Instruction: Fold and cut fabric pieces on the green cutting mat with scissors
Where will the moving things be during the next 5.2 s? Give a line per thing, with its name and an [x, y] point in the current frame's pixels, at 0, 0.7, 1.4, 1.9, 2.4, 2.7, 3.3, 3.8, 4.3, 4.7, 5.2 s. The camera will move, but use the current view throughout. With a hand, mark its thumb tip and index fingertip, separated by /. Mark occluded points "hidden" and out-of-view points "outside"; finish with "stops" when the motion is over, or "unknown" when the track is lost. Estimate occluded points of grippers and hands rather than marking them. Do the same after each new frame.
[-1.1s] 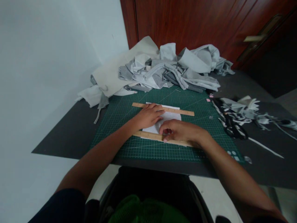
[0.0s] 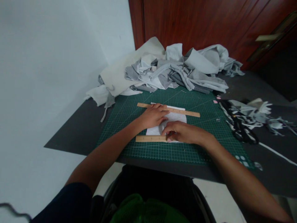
wide wooden ruler: [172, 139] [177, 133] [172, 138] [171, 138] [174, 138] [174, 139] [172, 139] stops
left hand: [166, 119]/[170, 114] [166, 128]/[170, 113] [167, 123]/[171, 112] [167, 122]/[169, 113] [169, 119]/[165, 115] [169, 115]/[167, 112] [172, 116]/[168, 109] [162, 108]/[167, 108] [166, 114]/[167, 110] [168, 120]/[167, 109] [168, 120]/[168, 109]
right hand: [168, 140]/[163, 139] [174, 133]/[175, 133] [170, 139]/[171, 139] [169, 140]/[170, 140] [166, 141]/[166, 140] [166, 141]/[165, 140] [166, 141]/[166, 141] [166, 141]/[166, 141] [166, 141]/[163, 139] [168, 140]/[167, 141] [169, 140]/[169, 140]

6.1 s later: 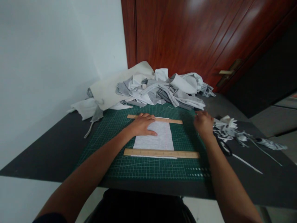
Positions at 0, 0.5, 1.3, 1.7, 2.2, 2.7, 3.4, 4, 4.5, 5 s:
left hand: [156, 135]/[157, 122] [159, 134]/[156, 124] [165, 139]/[158, 122] [160, 139]/[157, 121] [158, 138]/[157, 121] [159, 138]/[157, 121] [160, 137]/[159, 121] [162, 136]/[158, 121] [162, 136]/[157, 122] [154, 117]/[156, 121]
right hand: [195, 115]/[193, 112] [198, 120]/[194, 117] [171, 119]/[171, 121] [161, 153]/[161, 147] [161, 158]/[161, 152] [162, 158]/[161, 151] [162, 158]/[161, 152] [161, 158]/[162, 153] stops

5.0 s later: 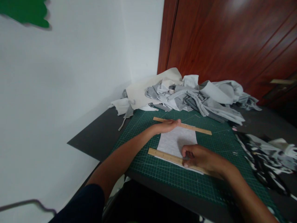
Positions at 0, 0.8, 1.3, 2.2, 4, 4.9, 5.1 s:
left hand: [181, 121]/[181, 127] [184, 145]/[183, 127] [184, 145]/[182, 127] [186, 146]/[181, 127] unknown
right hand: [185, 166]/[186, 162] [185, 166]/[188, 165] [187, 167]/[189, 166] [186, 167]/[189, 165] [190, 168]/[192, 167] [190, 169]/[186, 163] [190, 168]/[186, 163]

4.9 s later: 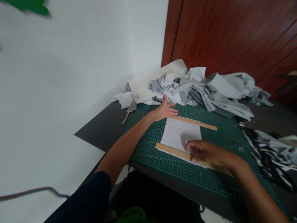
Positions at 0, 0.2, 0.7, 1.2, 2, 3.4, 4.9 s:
left hand: [165, 94]/[177, 105] [170, 96]/[173, 102] [168, 118]/[166, 107] [167, 125]/[167, 107] [164, 135]/[169, 109] [162, 135]/[169, 110] [167, 106]/[165, 108]

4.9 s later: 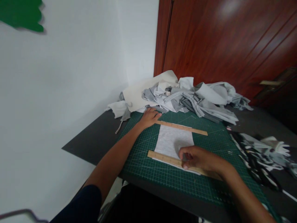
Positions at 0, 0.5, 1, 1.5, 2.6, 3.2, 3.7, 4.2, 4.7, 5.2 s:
left hand: [161, 114]/[159, 116] [162, 118]/[160, 120] [165, 120]/[162, 120] [178, 136]/[179, 131] [185, 143]/[178, 128] [185, 143]/[178, 128] [184, 144]/[178, 128] [200, 177]/[189, 155] [200, 203]/[179, 161] [202, 216]/[181, 163]

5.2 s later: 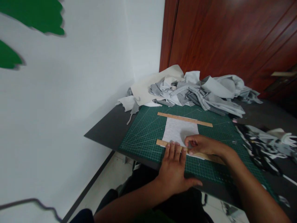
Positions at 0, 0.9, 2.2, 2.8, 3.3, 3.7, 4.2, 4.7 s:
pink tailor's chalk: hidden hidden hidden [185, 132] [165, 160] [139, 176] [166, 133] [165, 140]
right hand: [188, 154]/[188, 150] [188, 154]/[188, 150] [188, 154]/[189, 150] [182, 134]/[180, 132] [165, 159]/[161, 161] [141, 177]/[134, 179] [165, 133]/[163, 137] [165, 138]/[162, 142]

